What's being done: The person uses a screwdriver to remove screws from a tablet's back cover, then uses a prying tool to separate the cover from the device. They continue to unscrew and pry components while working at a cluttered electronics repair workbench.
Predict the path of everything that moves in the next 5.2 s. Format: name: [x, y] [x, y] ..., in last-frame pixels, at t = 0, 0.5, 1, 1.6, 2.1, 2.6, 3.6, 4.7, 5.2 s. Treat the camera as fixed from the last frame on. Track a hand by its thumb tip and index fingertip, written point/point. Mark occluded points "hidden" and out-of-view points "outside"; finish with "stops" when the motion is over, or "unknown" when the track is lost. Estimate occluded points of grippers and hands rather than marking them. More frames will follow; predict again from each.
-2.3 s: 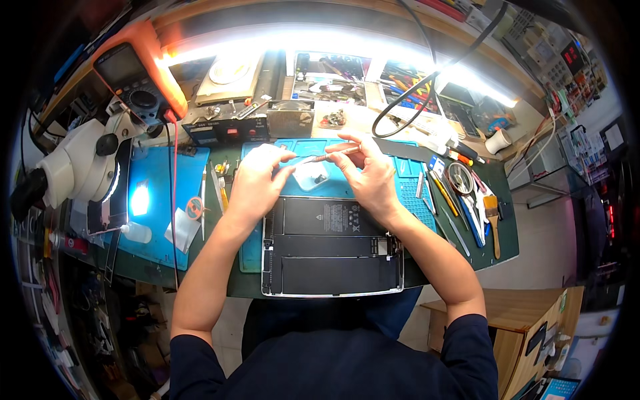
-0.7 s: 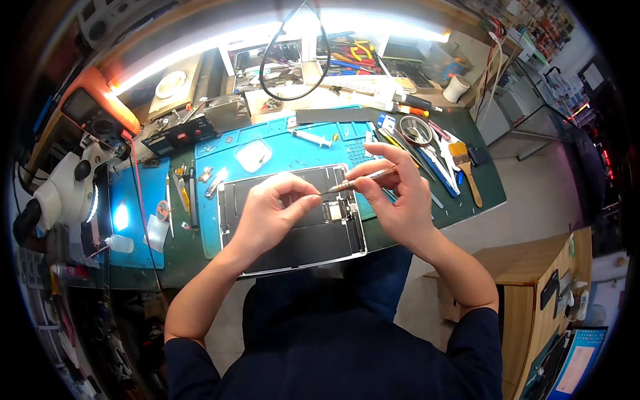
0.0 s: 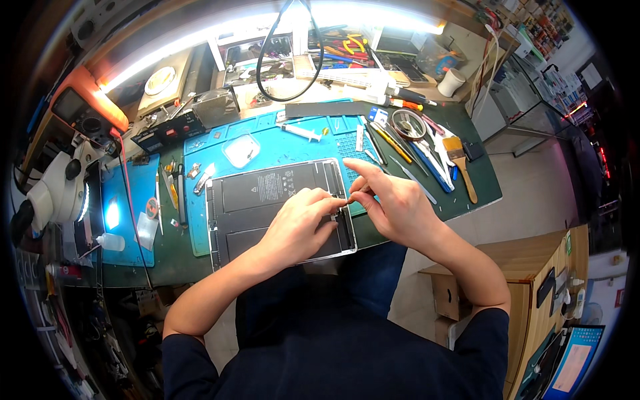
slim metal precision screwdriver: [356, 196] [353, 198] [347, 199] [342, 194] [294, 139] [265, 136] [270, 135] [362, 168] [347, 187]
left hand: [332, 226]/[342, 206] [329, 226]/[338, 207] [317, 236]/[325, 211] [319, 239]/[327, 213] [214, 141]/[214, 126] [225, 156]/[225, 144] [239, 160]/[237, 155] [310, 214]/[317, 185] [275, 195]/[274, 189]
right hand: [359, 196]/[348, 164] [355, 197]/[337, 165] [347, 204]/[336, 161] [358, 201]/[335, 160] [299, 139]/[296, 111] [270, 137]/[267, 113] [275, 135]/[273, 106] [365, 167]/[367, 128] [349, 188]/[348, 149]

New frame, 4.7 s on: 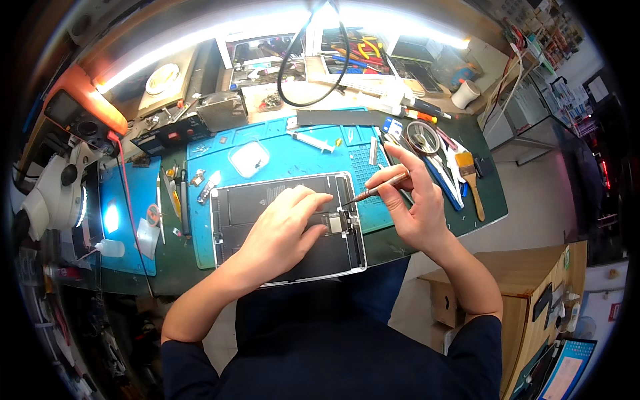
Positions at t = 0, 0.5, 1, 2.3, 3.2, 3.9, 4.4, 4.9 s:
slim metal precision screwdriver: [378, 188] [361, 206] [357, 210] [367, 215] [386, 220] [384, 221] [385, 221] [382, 210]
left hand: [320, 230]/[329, 200] [285, 208]/[284, 201] [292, 218]/[290, 212] [325, 232]/[323, 226] [325, 231]/[329, 228] [324, 232]/[330, 230] [329, 232]/[333, 229] [334, 233]/[356, 213]
right hand: [381, 187]/[387, 146] [363, 205]/[365, 166] [360, 210]/[357, 169] [368, 217]/[371, 173] [388, 222]/[397, 175] [381, 225]/[393, 180] [379, 228]/[392, 181] [382, 213]/[384, 175]

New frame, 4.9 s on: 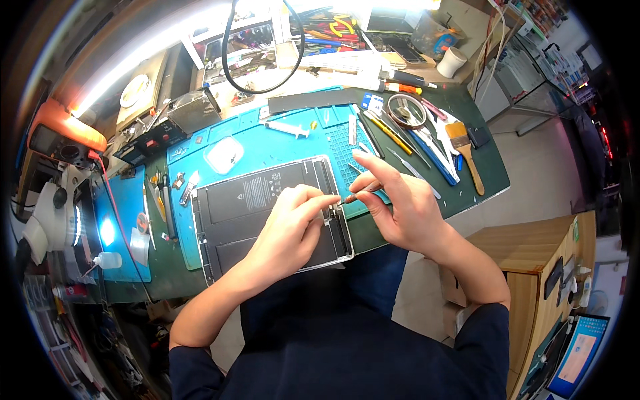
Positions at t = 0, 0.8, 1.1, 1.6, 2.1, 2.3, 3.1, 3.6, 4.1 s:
slim metal precision screwdriver: [361, 193] [341, 200] [345, 199] [346, 200] [347, 199] [353, 199] [255, 129] [257, 135] [255, 136]
left hand: [317, 222]/[338, 199] [319, 225]/[338, 209] [306, 227]/[321, 204] [271, 219]/[278, 196] [263, 208]/[270, 193] [214, 166]/[218, 152] [200, 161]/[200, 147] [209, 166]/[208, 150] [210, 166]/[209, 150]
right hand: [363, 196]/[356, 154] [355, 209]/[333, 181] [358, 208]/[339, 169] [350, 202]/[336, 163] [359, 201]/[339, 163] [356, 202]/[339, 160] [255, 131]/[252, 101] [261, 137]/[251, 112] [259, 139]/[248, 114]

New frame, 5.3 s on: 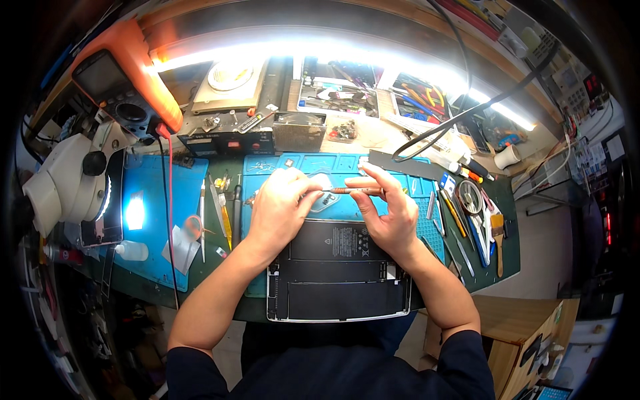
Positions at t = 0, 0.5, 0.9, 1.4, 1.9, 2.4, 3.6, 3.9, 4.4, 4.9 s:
slim metal precision screwdriver: hidden [371, 181] [370, 185] [370, 185] [369, 188] [372, 186] [378, 187] [376, 186] [409, 189] [430, 261]
left hand: [316, 196]/[316, 187] [314, 181]/[320, 183] [313, 184]/[324, 190] [313, 185]/[321, 193] [316, 189]/[322, 195] [323, 191]/[327, 182] [319, 199]/[321, 189] [318, 198]/[319, 189] [324, 207]/[324, 174] [382, 271]/[409, 261]

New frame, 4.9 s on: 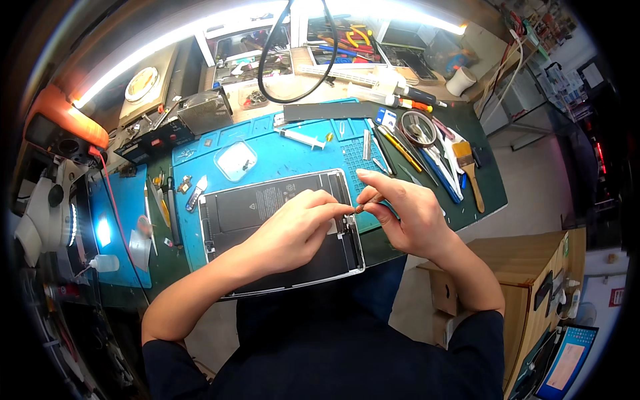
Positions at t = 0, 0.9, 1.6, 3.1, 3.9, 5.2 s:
slim metal precision screwdriver: [366, 204] [362, 208] [367, 202] [364, 202] [362, 203] [388, 194]
left hand: [324, 227]/[351, 210] [325, 226]/[354, 212] [341, 223]/[350, 211] [346, 213]/[348, 207] stops
right hand: [371, 206]/[360, 171] [371, 212]/[355, 188] [379, 206]/[360, 172] [363, 205]/[358, 166] [364, 207]/[355, 175] [385, 197]/[397, 154]

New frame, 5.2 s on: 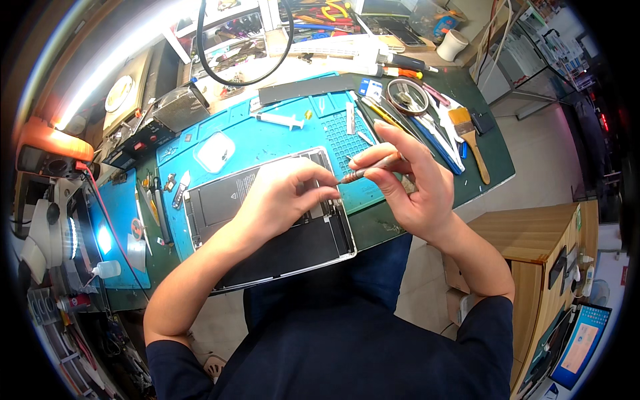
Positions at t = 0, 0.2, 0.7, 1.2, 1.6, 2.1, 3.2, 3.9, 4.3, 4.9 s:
slim metal precision screwdriver: [368, 169] [371, 168] [372, 168] [372, 173] [369, 174] [360, 180] [347, 185] [348, 180] stops
left hand: [332, 196]/[332, 181] [332, 196]/[332, 181] [329, 193]/[328, 186] [330, 192]/[328, 187] [330, 193]/[328, 188] [325, 206]/[334, 185] [330, 199]/[335, 185] [329, 197]/[332, 185] [327, 197]/[330, 185] [276, 239]/[278, 225]
right hand: [367, 173]/[373, 123] [369, 172]/[376, 121] [370, 174]/[377, 121] [374, 175]/[384, 119] [368, 177]/[373, 123] [362, 181]/[359, 133] [349, 188]/[334, 149] [349, 182]/[327, 144] [348, 185]/[327, 147] [342, 189]/[327, 145]

